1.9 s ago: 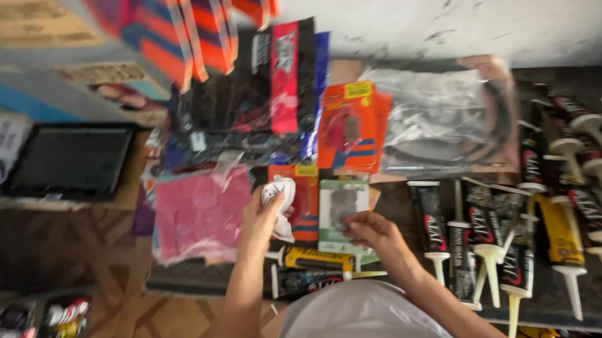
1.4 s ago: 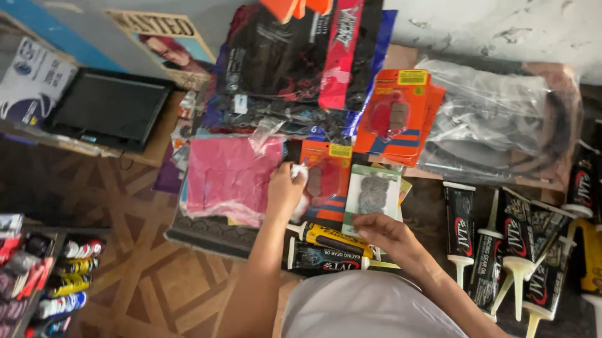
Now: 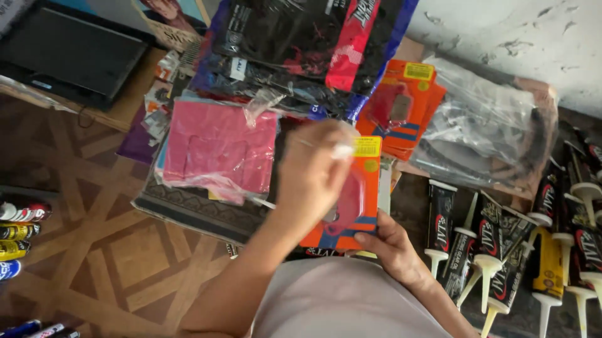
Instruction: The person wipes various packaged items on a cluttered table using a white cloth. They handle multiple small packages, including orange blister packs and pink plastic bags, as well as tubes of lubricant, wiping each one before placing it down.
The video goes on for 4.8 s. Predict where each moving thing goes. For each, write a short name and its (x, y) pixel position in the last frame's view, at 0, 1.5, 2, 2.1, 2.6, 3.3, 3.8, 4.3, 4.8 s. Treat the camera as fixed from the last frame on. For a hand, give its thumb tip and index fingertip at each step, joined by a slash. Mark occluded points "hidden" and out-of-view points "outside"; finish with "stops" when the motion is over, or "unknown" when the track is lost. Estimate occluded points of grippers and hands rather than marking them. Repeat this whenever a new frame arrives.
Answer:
white cloth: (342, 150) (341, 225) (330, 192) (325, 186) (333, 154) (320, 160) (348, 154) (341, 167) (363, 156)
orange brake pad blister pack: (350, 194) (401, 157) (403, 108) (401, 104) (348, 143) (366, 141) (398, 153) (402, 69) (409, 79)
orange brake pad blister pack: (398, 103) (398, 103) (398, 103) (398, 103) (398, 103) (376, 97) (401, 98) hidden hidden
green and white chain packet: (386, 186) (386, 186) (386, 186) (386, 186) (383, 180) (443, 205) (443, 205) (443, 205) (380, 181)
left hand: (357, 148)/(355, 138) (359, 198)/(363, 188) (342, 177)/(335, 178) (337, 175)/(331, 179) (340, 168)/(332, 147) (351, 135)/(332, 132) (369, 157)/(366, 161) (341, 151)/(342, 154) (363, 160)/(358, 154)
right hand: (357, 239)/(354, 217) (395, 201)/(394, 185) (403, 149)/(416, 135) (395, 156)/(419, 133) (376, 206)/(392, 188) (364, 163)/(375, 161) (402, 175)/(415, 164) (396, 100)/(426, 77) (381, 195)/(392, 184)

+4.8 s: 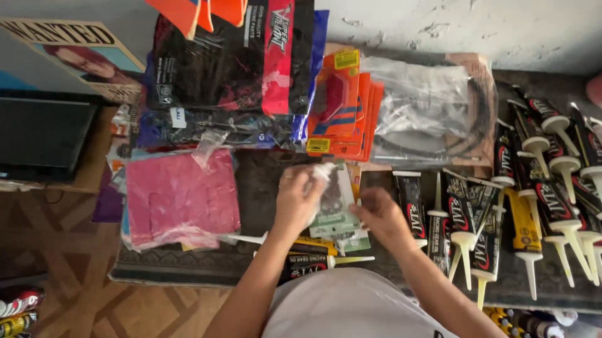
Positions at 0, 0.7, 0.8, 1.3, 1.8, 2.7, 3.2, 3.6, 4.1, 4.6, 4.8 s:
white cloth: (322, 177) (335, 186) (355, 210) (284, 186) (289, 191) (282, 237) (259, 210) (260, 195) (349, 196) (332, 191) (353, 198)
green and white chain packet: (334, 201) (340, 222) (331, 199) (336, 218) (332, 217) (307, 197) (281, 185) (288, 186) stops
small yellow-orange packet: (355, 180) (355, 180) (355, 180) (355, 180) (355, 180) (349, 194) (342, 194) (345, 190) (358, 209) (350, 210) (356, 188)
left hand: (324, 180)/(318, 176) (327, 192)/(333, 178) (350, 210)/(353, 200) (295, 182)/(292, 168) (286, 186)/(294, 183) (291, 211)/(288, 208) (273, 210)/(253, 210) (268, 202)/(258, 192) (337, 211)/(351, 195) (324, 202)/(339, 193) (353, 220)/(366, 212)
right hand: (353, 207)/(361, 193) (353, 234)/(349, 222) (355, 232)/(352, 220) (356, 237)/(352, 229) (360, 233)/(353, 227) (363, 209)/(362, 207) (357, 201)/(368, 197) (351, 200)/(367, 188) (349, 220)/(357, 200) (346, 223)/(356, 214) (366, 207)/(375, 199)

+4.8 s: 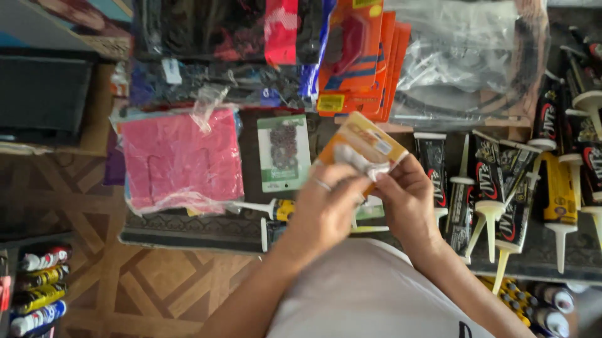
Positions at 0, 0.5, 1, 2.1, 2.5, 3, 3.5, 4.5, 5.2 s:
white cloth: (357, 162) (293, 231) (267, 209) (320, 187) (378, 183) (360, 166) (315, 149) (269, 234) (242, 179)
small yellow-orange packet: (362, 152) (340, 170) (282, 159) (285, 182) stops
green and white chain packet: (371, 207) (371, 207) (349, 182) (400, 157) (327, 174) (330, 185) (337, 186) (283, 165) (280, 146)
yellow gear oil tube: (285, 210) (285, 210) (285, 210) (285, 210) (285, 210) hidden hidden (322, 205) (349, 212)
left hand: (357, 188)/(373, 179) (305, 183)/(310, 180) (267, 167)/(260, 173) (318, 188)/(314, 167) (366, 200)/(376, 178) (346, 185)/(354, 170) (303, 172)/(308, 161) (270, 189)/(269, 183) (253, 167)/(234, 160)
right hand: (373, 171)/(383, 163) (355, 177)/(357, 158) (340, 193)/(342, 150) (446, 149)/(439, 133) (378, 199)/(366, 174) (366, 204)/(357, 182) (368, 200)/(359, 180) (331, 209)/(330, 180) (370, 230)/(366, 204)

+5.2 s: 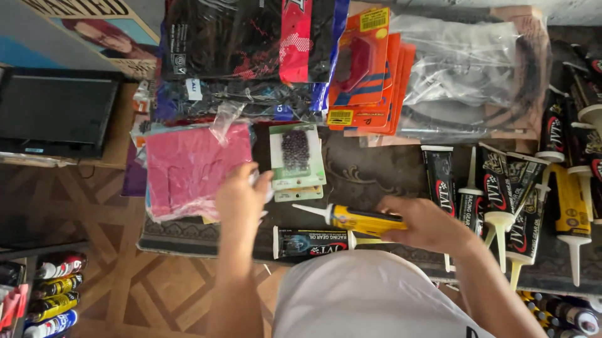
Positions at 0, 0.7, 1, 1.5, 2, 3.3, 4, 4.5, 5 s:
white cloth: (262, 185) (390, 207) (349, 168) (325, 212) (307, 233) hidden (316, 235) (336, 209) (359, 179)
yellow gear oil tube: (365, 221) (366, 175) (349, 223) (368, 192) (352, 188) (352, 188) (352, 185) (409, 190) (412, 197)
black gear oil tube: (313, 243) (313, 243) (323, 244) (336, 246) (323, 244) (369, 228) (323, 195) (385, 201) (380, 212)
left hand: (273, 175)/(256, 167) (376, 234)/(390, 220) (351, 194)/(362, 183) (318, 259)/(322, 232) (308, 255)/(309, 231) (378, 266)/(364, 225) (330, 195)/(327, 190) (386, 216)/(365, 210) (383, 215)/(370, 176)
right hand: (385, 240)/(381, 214) (377, 232)/(366, 205) (349, 252)/(344, 227) (366, 224)/(363, 195) (384, 205)/(380, 192) (392, 203)/(378, 199) (352, 201)/(361, 166) (399, 207)/(428, 176) (358, 203)/(350, 198)

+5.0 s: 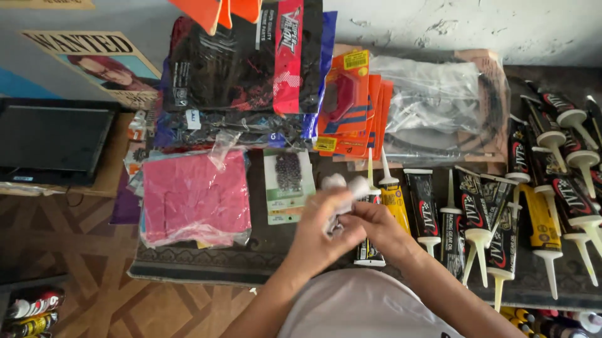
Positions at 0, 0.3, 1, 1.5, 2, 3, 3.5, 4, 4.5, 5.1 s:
white cloth: (342, 195) (296, 183) (200, 183) (304, 209) (254, 216) (277, 279) (288, 311) hidden hidden (154, 239)
pack of pink plastic bags: (195, 197) (195, 197) (186, 207) (303, 229) (309, 249) (321, 259) (323, 242) (293, 240) (242, 227) (211, 227)
left hand: (366, 229)/(352, 193) (283, 205)/(288, 189) (209, 204)/(208, 199) (319, 246)/(309, 225) (263, 240)/(259, 222) (268, 263)/(269, 249) (290, 290)/(283, 263) (270, 266)/(274, 248) (206, 247)/(207, 234) (166, 233)/(161, 240)
right hand: (345, 220)/(337, 215) (342, 227)/(331, 219) (315, 243)/(304, 239) (338, 211)/(311, 217) (318, 241)/(299, 238) (350, 225)/(335, 228) (348, 232)/(341, 219) (309, 231)/(306, 224) (271, 220)/(267, 214) (250, 214)/(249, 210)

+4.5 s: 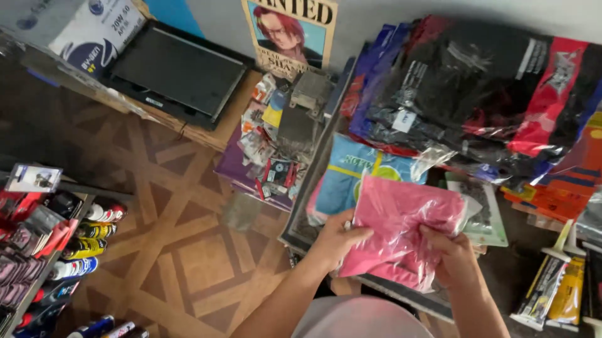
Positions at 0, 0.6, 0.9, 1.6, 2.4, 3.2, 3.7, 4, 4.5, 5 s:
white cloth: hidden (326, 206) (327, 190) (343, 173) (361, 156) (344, 151) (363, 185) (365, 190) (318, 213) (197, 252)
pack of pink plastic bags: (403, 230) (373, 217) (374, 204) (364, 188) (362, 184) (368, 182) (370, 183) (365, 186) (357, 184) (352, 192)
left hand: (367, 235)/(370, 223) (347, 208)/(329, 210) (345, 191)/(337, 191) (341, 166)/(327, 150) (364, 185)/(374, 165) (349, 169)/(357, 153) (356, 211)/(373, 194) (368, 211)/(382, 198) (309, 227)/(324, 218) (193, 241)/(204, 235)
right hand: (429, 235)/(426, 228) (407, 220)/(404, 215) (408, 205)/(412, 208) (390, 206)/(414, 182) (382, 203)/(410, 180) (390, 202)/(426, 166) (387, 207)/(404, 177) (385, 208)/(403, 179) (354, 196)/(364, 179) (352, 203)/(360, 191)

